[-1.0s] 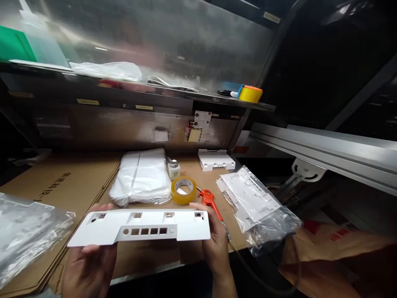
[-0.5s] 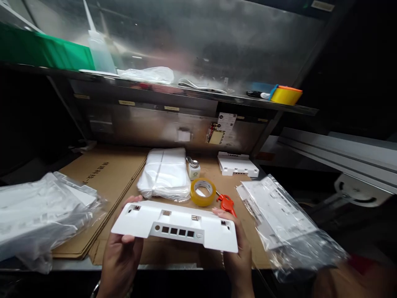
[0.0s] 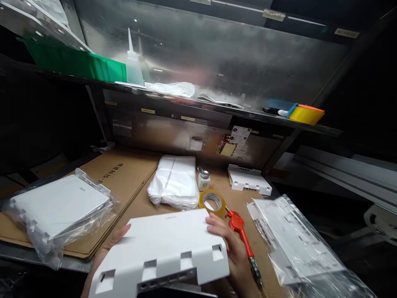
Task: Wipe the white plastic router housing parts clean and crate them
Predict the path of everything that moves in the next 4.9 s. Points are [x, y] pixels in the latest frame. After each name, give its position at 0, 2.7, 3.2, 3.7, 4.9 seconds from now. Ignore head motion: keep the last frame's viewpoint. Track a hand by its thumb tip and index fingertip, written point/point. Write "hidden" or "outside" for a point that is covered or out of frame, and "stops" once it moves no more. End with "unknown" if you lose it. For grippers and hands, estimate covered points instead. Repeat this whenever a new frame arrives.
white plastic router housing: [163, 251] hidden hidden [164, 229] [162, 224]
small white wiping cloth: [211, 205] [213, 233] [167, 259] [183, 257] outside
right hand: [216, 238]/[211, 223] [210, 229]/[211, 226] [167, 256]/[169, 247] [176, 260]/[175, 254] outside

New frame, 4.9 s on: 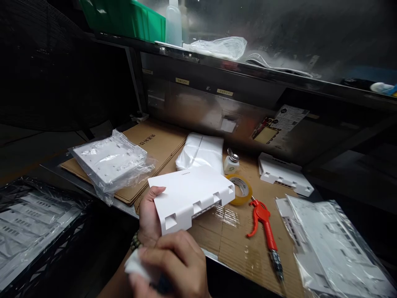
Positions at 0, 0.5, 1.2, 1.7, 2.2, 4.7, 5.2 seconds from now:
white plastic router housing: [189, 195] [193, 206] [197, 210] [197, 202] [194, 200] [178, 191] [168, 201]
small white wiping cloth: [140, 267] [260, 217] [259, 215] [288, 229] [280, 217] hidden [248, 202]
left hand: [167, 185]/[178, 175] [143, 175]/[177, 167] [172, 190]/[178, 185] [183, 211]/[181, 200] [180, 210]/[179, 200] [137, 175]/[169, 166] [133, 181]/[151, 170]
right hand: [144, 264]/[146, 254] [267, 214]/[257, 208] [262, 218]/[258, 212] [289, 228]/[289, 222] [280, 221]/[281, 212] unknown

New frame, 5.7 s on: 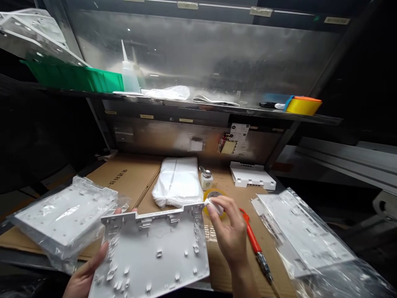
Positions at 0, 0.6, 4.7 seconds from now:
white plastic router housing: [155, 252] [166, 251] [232, 241]
small white wiping cloth: [213, 206] [171, 213] hidden
left hand: [114, 245]/[124, 222] [165, 234]/[156, 207] [187, 204]/[184, 198]
right hand: [213, 206]/[211, 201] [178, 216]/[175, 207] [285, 254]/[260, 239]

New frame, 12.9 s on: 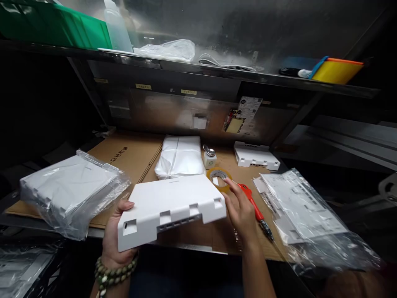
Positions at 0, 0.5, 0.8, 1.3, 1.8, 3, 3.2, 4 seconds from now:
white plastic router housing: [171, 207] [164, 207] [161, 207] [156, 207] hidden [177, 210] [170, 205] [162, 201]
small white wiping cloth: [216, 180] [216, 176] [200, 197] [176, 217] [202, 204] [234, 197] [247, 196] [230, 167]
right hand: [225, 195]/[223, 184] [215, 175]/[216, 175] [199, 199]/[200, 186] [177, 216]/[176, 207] [202, 212]/[202, 203] [235, 198]/[233, 195] [246, 198]/[245, 193] [226, 167]/[227, 164]

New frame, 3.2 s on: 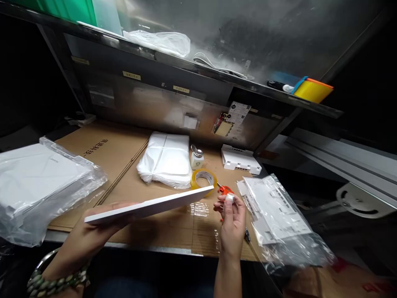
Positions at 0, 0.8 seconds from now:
white plastic router housing: [149, 206] [140, 202]
small white wiping cloth: [230, 199] [216, 169]
right hand: [228, 200]/[228, 196] [212, 169]/[213, 166]

